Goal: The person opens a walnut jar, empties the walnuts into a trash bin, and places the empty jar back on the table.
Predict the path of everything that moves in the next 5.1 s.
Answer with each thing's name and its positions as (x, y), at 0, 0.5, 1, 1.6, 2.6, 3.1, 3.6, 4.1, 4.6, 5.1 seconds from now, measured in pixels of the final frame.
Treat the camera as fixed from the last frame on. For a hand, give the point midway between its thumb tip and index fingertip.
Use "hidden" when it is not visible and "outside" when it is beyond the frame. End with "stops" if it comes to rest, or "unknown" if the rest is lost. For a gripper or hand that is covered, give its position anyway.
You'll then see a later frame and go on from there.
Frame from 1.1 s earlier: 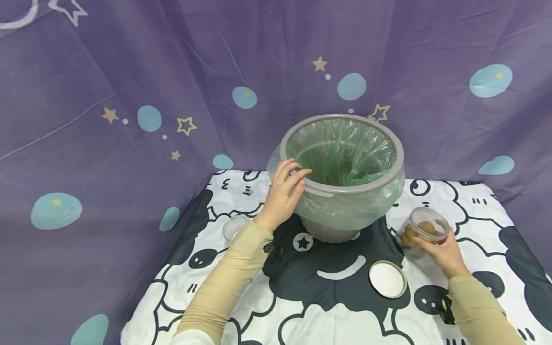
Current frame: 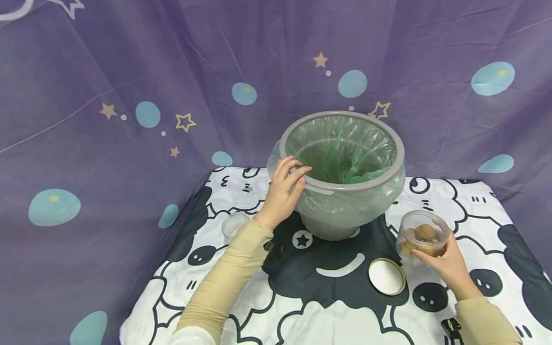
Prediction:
clear plastic jar: (422, 236) (412, 239) (394, 247) (379, 254) (357, 262) (348, 266) (344, 265) (342, 263) stops
clear plastic lid: (424, 228) (412, 231) (391, 241) (374, 248) (350, 258) (341, 262) (337, 260) (334, 257) (333, 258) (330, 254)
bunch of walnuts: (421, 239) (413, 241) (396, 248) (381, 253) (360, 261) (348, 269) (343, 266) (341, 265) (340, 268) (337, 265)
left hand: (301, 174) (301, 174) (301, 173) (297, 191) (326, 247) (336, 257) (342, 264) (341, 259) (339, 255) (337, 251)
right hand: (416, 233) (408, 238) (387, 248) (372, 254) (348, 263) (339, 266) (332, 264) (330, 262) stops

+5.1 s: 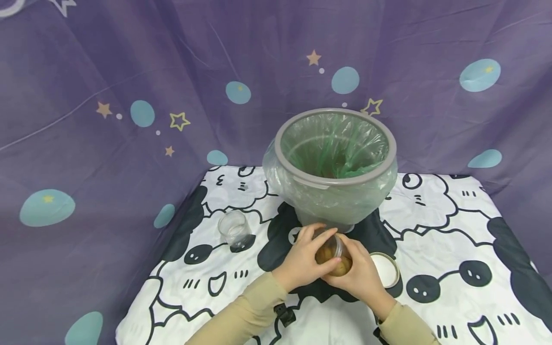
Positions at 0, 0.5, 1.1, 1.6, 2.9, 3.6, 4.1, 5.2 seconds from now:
clear plastic jar: (335, 257) (334, 264) stops
clear plastic lid: (326, 249) (324, 260) (325, 259) (325, 260) stops
bunch of walnuts: (333, 260) (334, 268) stops
left hand: (333, 245) (326, 266) (327, 255) (327, 265) (326, 269) (322, 270) (323, 264) (322, 257)
right hand: (324, 255) (324, 263) (323, 262) (325, 264) (324, 265) stops

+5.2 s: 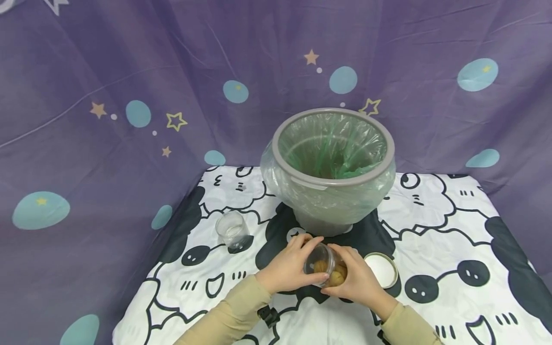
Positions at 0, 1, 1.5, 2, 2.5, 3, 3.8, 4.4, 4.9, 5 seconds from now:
clear plastic jar: (329, 266) (328, 268) (329, 269) (329, 269) (332, 264) (337, 263) (350, 260) (357, 259) stops
clear plastic lid: (319, 264) (318, 267) (317, 266) (317, 267) (309, 260) (300, 256) (291, 256) (287, 257) stops
bunch of walnuts: (329, 271) (329, 273) (329, 273) (329, 273) (332, 269) (337, 266) (348, 262) (354, 260) stops
left hand: (320, 258) (322, 266) (318, 275) (318, 268) (310, 260) (297, 254) (286, 251) (281, 252) stops
right hand: (319, 268) (319, 269) (319, 270) (320, 269) (323, 265) (330, 263) (343, 261) (351, 258) stops

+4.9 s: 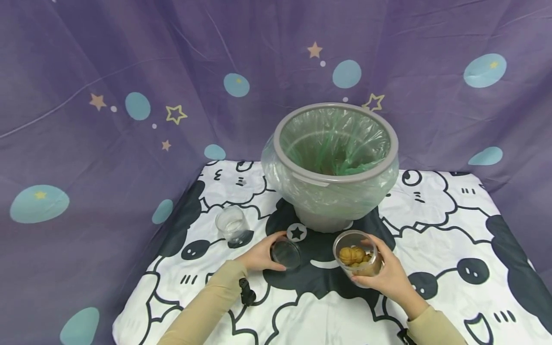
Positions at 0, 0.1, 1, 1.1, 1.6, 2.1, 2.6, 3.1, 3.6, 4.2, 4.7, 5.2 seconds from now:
clear plastic jar: (357, 256) (357, 256) (358, 257) (358, 257) (358, 257) (359, 258) (360, 257) (360, 257) (362, 256) (381, 243) (400, 232) (413, 221)
bunch of walnuts: (354, 258) (354, 258) (355, 259) (355, 259) (355, 258) (356, 258) (357, 259) (358, 258) (360, 257) (378, 244) (397, 234) (409, 224)
left hand: (280, 250) (280, 251) (277, 256) (277, 255) (268, 232) (254, 211) (253, 188) (277, 176) (293, 174) stops
right hand: (351, 256) (351, 256) (350, 257) (350, 257) (351, 257) (352, 257) (353, 257) (353, 257) (355, 256) (375, 243) (394, 231) (407, 219)

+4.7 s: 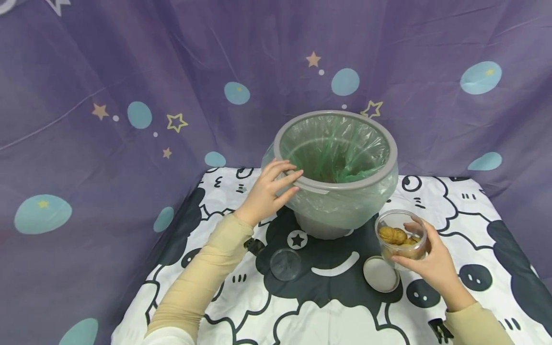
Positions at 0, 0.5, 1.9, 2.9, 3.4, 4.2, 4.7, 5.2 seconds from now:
clear plastic jar: (401, 238) (414, 227) (419, 160) (396, 143) (387, 145) (384, 145) stops
bunch of walnuts: (398, 240) (409, 230) (416, 164) (401, 150) (393, 152) (385, 152) stops
right hand: (395, 237) (407, 225) (410, 158) (390, 144) (382, 146) (378, 145) (378, 143) (378, 140)

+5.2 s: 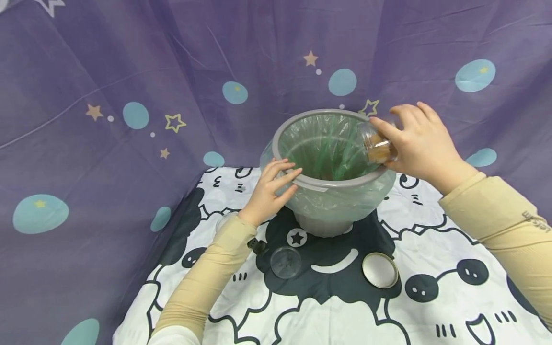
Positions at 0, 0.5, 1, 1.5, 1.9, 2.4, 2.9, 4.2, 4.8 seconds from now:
clear plastic jar: (380, 142) (382, 140) (384, 142) (378, 141) (378, 139) (378, 137) (380, 135) (388, 139) (406, 148)
right hand: (376, 139) (379, 139) (379, 141) (374, 139) (374, 137) (374, 134) (374, 136) (387, 141) (405, 148)

